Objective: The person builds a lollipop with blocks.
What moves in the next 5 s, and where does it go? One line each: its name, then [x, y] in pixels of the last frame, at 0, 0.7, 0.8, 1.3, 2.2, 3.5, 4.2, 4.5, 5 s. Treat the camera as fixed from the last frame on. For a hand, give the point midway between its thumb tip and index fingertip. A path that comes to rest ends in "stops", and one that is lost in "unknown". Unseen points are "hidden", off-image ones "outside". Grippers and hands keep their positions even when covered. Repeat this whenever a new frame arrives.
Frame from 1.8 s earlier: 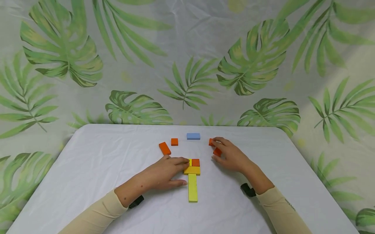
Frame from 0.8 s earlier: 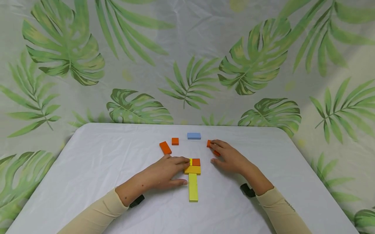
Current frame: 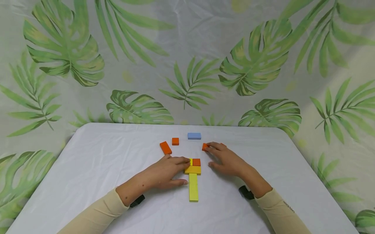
small orange square block: [206, 147] [202, 150] [201, 150] [199, 153] [197, 156] stops
right hand: [209, 155] [206, 159] [205, 159] [203, 162] stops

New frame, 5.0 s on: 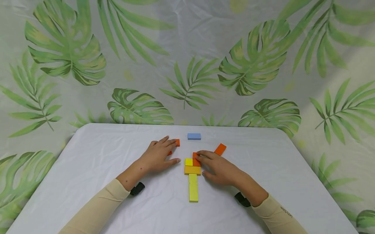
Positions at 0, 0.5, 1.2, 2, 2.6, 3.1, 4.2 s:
small orange square block: [176, 142] [179, 145] [183, 148] [187, 152] [189, 154] stops
left hand: [181, 152] [184, 153] [187, 156] [191, 162] [193, 164] stops

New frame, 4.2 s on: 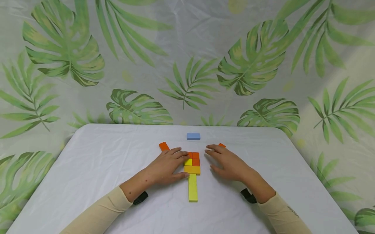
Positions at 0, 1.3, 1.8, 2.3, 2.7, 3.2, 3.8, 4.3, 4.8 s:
orange rectangular block: [220, 148] [219, 150] [217, 151] [214, 153] [213, 154] [211, 156] [208, 159] [205, 160] [203, 160]
right hand: [210, 158] [223, 155] [221, 157] [218, 158] [216, 160] [214, 162] [211, 164] [208, 166] [206, 166]

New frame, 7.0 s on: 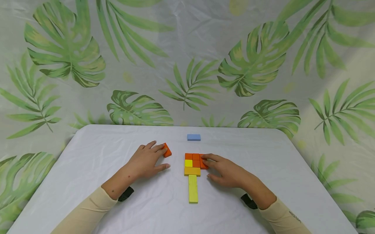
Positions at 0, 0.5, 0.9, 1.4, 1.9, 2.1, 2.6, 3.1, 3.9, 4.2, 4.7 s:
orange rectangular block: [166, 150] [168, 152] [171, 155] [175, 158] [177, 159] [178, 159] [180, 161] stops
left hand: [170, 157] [173, 158] [176, 161] [179, 164] [181, 166] [182, 166] stops

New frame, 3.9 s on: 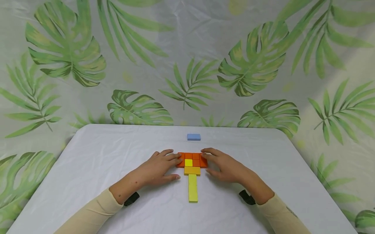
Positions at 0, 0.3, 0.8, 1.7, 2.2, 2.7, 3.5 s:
light blue rectangular block: [194, 137] [194, 137] [194, 137] [194, 138] [194, 141] [193, 146] hidden
right hand: [205, 162] [206, 155] [201, 145] [195, 143] [196, 143] [195, 149] unknown

